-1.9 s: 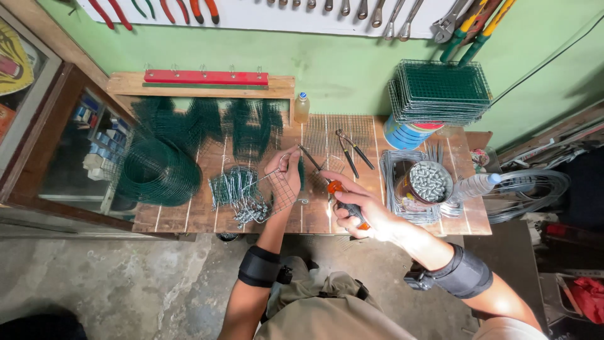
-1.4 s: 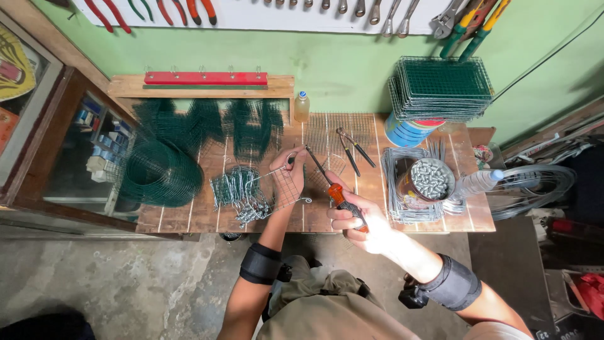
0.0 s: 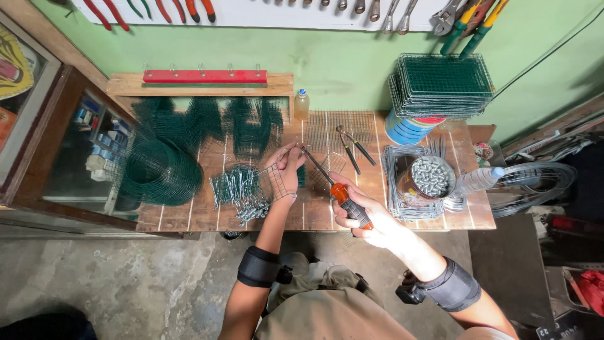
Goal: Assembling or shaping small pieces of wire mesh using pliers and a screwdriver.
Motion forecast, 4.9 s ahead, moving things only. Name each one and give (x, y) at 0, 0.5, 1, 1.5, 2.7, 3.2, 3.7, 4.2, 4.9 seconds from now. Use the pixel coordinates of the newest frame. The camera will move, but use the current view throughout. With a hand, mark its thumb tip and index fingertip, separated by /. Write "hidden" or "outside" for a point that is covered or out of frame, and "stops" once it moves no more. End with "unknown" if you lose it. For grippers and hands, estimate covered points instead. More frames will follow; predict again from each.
orange and black screwdriver: (338, 191) (335, 192) (334, 191) (337, 188) (322, 126) (318, 125) (317, 122) (304, 129) (319, 157)
small wire mesh panel with hooked frame: (280, 180) (278, 182) (276, 183) (269, 178) (252, 175) (248, 165) (243, 169) (232, 177) (231, 177)
left hand: (295, 149)/(295, 144) (295, 151)/(296, 146) (295, 152)/(296, 146) (297, 152)/(298, 148) (293, 154)/(291, 144) (291, 154)/(284, 144) (275, 156)/(273, 146) (271, 161)/(270, 159) (261, 153)/(259, 150)
right hand: (351, 189)/(332, 173) (348, 188)/(328, 175) (344, 189)/(326, 176) (338, 203)/(322, 179) (303, 153)/(311, 142) (296, 151)/(308, 136) (294, 152)/(305, 140) (283, 159)/(294, 149) (321, 166)/(317, 166)

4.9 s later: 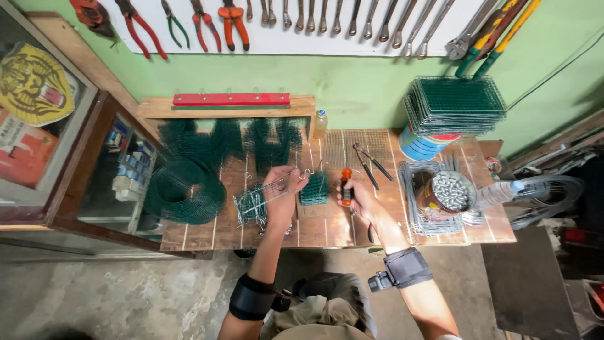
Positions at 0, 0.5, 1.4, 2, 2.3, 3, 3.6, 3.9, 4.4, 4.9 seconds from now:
orange and black screwdriver: (345, 176) (356, 200) (363, 199) stops
small wire mesh panel with hooked frame: (268, 195) (268, 200) (288, 180) (347, 181) (358, 192) (382, 190) (381, 185) (380, 186) (399, 191) (404, 195)
small metal spring: hidden hidden hidden hidden hidden hidden hidden (442, 182) (468, 148) (473, 150)
left hand: (298, 172)/(295, 170) (303, 178)/(296, 174) (320, 164)/(312, 158) (384, 169)/(375, 158) (396, 176)/(385, 166) (425, 173)/(412, 159) (423, 168)/(411, 154) (421, 169)/(409, 155) (441, 177)/(432, 161) (449, 180)/(443, 165)
right hand: (347, 184)/(343, 184) (357, 215)/(356, 197) (392, 199)/(391, 193) (442, 206)/(441, 193) (434, 193)/(438, 184) (435, 197)/(433, 193) (437, 195)/(440, 190) (443, 182)/(444, 184) (478, 157)/(474, 139) (477, 159)/(481, 144)

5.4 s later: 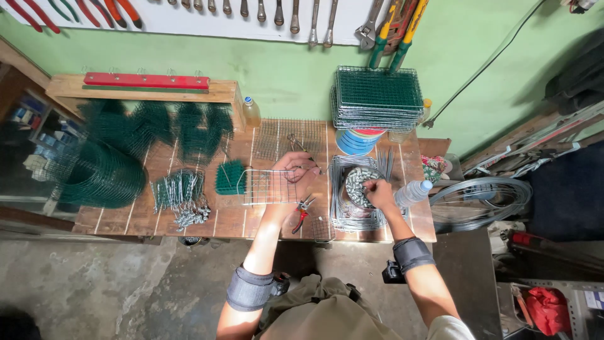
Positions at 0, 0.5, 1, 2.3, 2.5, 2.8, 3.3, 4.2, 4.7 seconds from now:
small wire mesh panel with hooked frame: (271, 186) (271, 189) (266, 193) (227, 175) (216, 173) (201, 173) (174, 176) (216, 183) (223, 186)
small metal spring: hidden hidden hidden (308, 129) (294, 128) (274, 127) (241, 134) (210, 154) (209, 159)
left hand: (316, 173)/(310, 156) (314, 174)/(308, 158) (309, 177)/(301, 161) (269, 160)/(264, 144) (258, 158)/(254, 141) (245, 158)/(240, 142) (218, 160)/(213, 145) (197, 154)/(210, 148) (203, 156)/(217, 153)
right hand: (365, 189)/(365, 185) (367, 189)/(369, 183) (369, 190)/(370, 185) (316, 127)/(307, 121) (304, 124)/(294, 123) (283, 123)/(274, 117) (247, 130)/(240, 131) (218, 151)/(219, 147) (218, 152)/(220, 148)

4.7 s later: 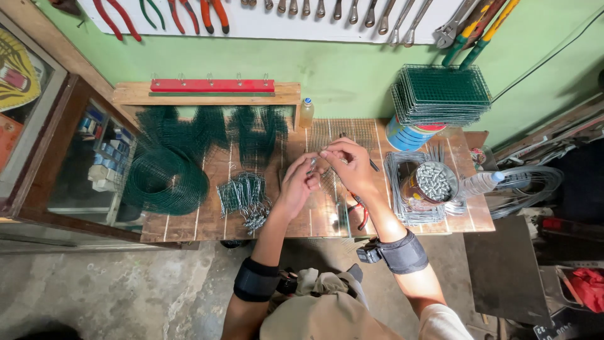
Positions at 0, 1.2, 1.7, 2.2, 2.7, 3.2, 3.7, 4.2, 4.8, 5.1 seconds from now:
orange and black screwdriver: (355, 195) (355, 195) (350, 187) (356, 168) (337, 184) (329, 189) (327, 191) (332, 191) stops
small wire mesh panel with hooked frame: (329, 189) (308, 217) (301, 225) (300, 222) (298, 231) (294, 229) (295, 234) stops
small metal spring: (312, 162) (287, 158) (282, 160) (283, 159) (282, 161) (276, 163) stops
left hand: (307, 160)/(320, 157) (288, 159)/(294, 155) (281, 163)/(289, 157) (281, 163)/(288, 153) (280, 165)/(286, 155) (271, 167)/(279, 158) (276, 170)/(283, 161) stops
right hand: (323, 155)/(324, 151) (353, 212)/(364, 189) (355, 199)/(363, 189) (364, 181)/(361, 166) (356, 191)/(349, 173) (351, 192)/(346, 171) (346, 196)/(342, 175) (350, 197)/(348, 176) stops

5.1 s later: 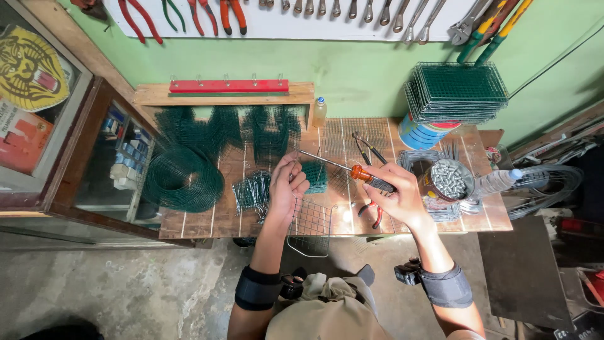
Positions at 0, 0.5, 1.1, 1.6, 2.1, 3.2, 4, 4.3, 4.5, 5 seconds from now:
orange and black screwdriver: (356, 172) (354, 174) (363, 184) (364, 182) (360, 172) (352, 181) (360, 189) (358, 186) (357, 185) (370, 190)
small wire mesh panel with hooked frame: (310, 228) (308, 231) (305, 236) (309, 231) (320, 224) (335, 228) (335, 236) (337, 231) (339, 231) (343, 240)
small metal spring: (293, 159) (295, 160) (307, 157) (311, 150) (306, 151) (305, 159) (311, 162) (308, 161) (310, 164) (324, 164)
left hand: (292, 163)/(299, 154) (295, 164)/(299, 159) (306, 165)/(312, 159) (311, 157)/(315, 152) (308, 156)/(311, 153) (307, 164)/(308, 161) (312, 167)/(313, 161) (311, 166)/(312, 161) (312, 167)/(312, 162) (316, 170)/(322, 165)
right hand: (368, 188)/(367, 168) (364, 190)/(365, 163) (377, 191)/(352, 175) (375, 186)/(353, 172) (364, 186)/(352, 166) (353, 193)/(342, 174) (366, 196)/(348, 177) (358, 195)/(344, 176) (357, 192)/(347, 176) (373, 203)/(355, 182)

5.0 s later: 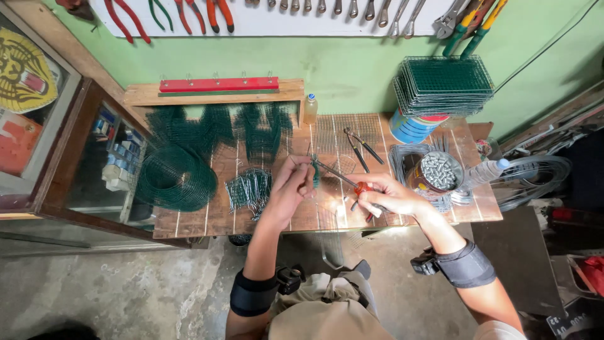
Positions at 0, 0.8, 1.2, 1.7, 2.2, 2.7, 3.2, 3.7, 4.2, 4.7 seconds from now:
orange and black screwdriver: (358, 186) (358, 180) (353, 177) (349, 182) (342, 188) (348, 193) (354, 180) (358, 175) (362, 180) (349, 190)
small wire mesh panel with hooked frame: (331, 236) (335, 231) (338, 225) (340, 224) (340, 225) (346, 236) (353, 230) (346, 231) (336, 184) (340, 165)
small metal spring: (311, 161) (309, 161) (306, 160) (303, 161) (301, 162) (308, 169) (310, 170) (314, 170) (308, 157) (318, 144)
left hand: (303, 168)/(309, 162) (300, 167)/(307, 158) (300, 166)/(308, 159) (298, 166)/(305, 160) (298, 168)/(304, 161) (305, 174)/(311, 166) (309, 173)/(316, 164) (316, 174)/(325, 164) (312, 164)/(313, 150) (321, 150)/(320, 139)
right hand: (360, 198)/(343, 179) (363, 189)/(345, 172) (351, 189)/(343, 173) (352, 190)/(339, 169) (341, 200)/(333, 174) (346, 206)/(336, 178) (354, 190)/(343, 170) (354, 181)/(346, 171) (360, 191)/(360, 169) (351, 203)/(355, 187)

